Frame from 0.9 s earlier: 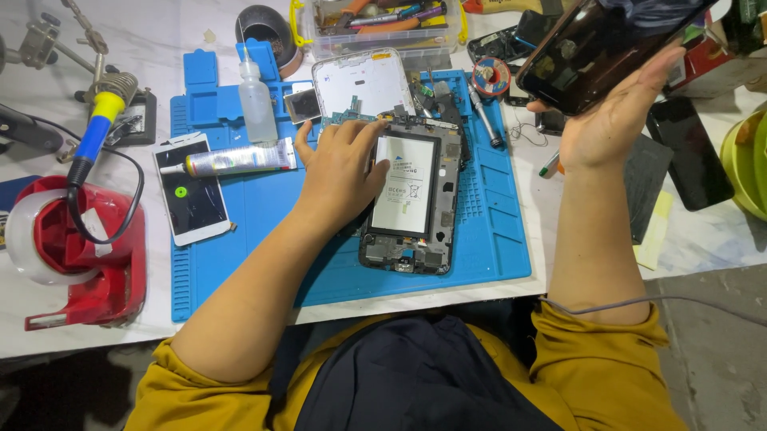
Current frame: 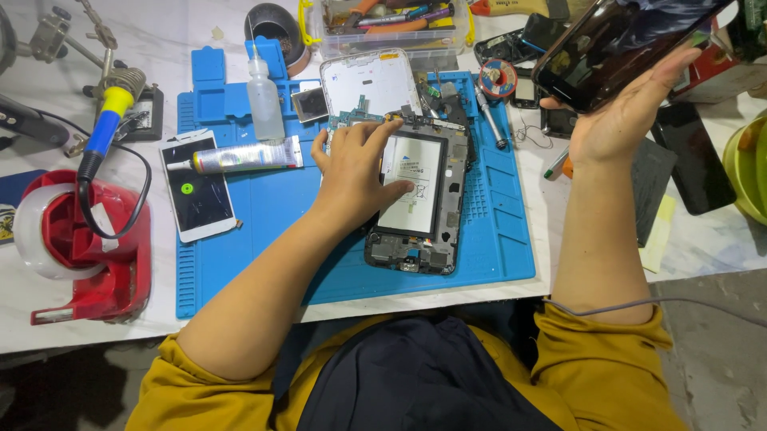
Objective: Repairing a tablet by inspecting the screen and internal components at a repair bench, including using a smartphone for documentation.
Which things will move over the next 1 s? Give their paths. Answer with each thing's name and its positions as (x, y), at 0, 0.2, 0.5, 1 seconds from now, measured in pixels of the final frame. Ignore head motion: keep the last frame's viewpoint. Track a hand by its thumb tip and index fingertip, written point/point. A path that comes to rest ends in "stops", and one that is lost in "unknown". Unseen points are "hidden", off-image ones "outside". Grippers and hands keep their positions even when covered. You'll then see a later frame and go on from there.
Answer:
left hand: (408, 189)/(399, 127) (406, 189)/(400, 128) (405, 187)/(401, 129) (398, 177)/(398, 138)
right hand: (687, 79)/(653, 4) (684, 81)/(658, 7) (686, 77)/(645, 4) (684, 80)/(676, 21)

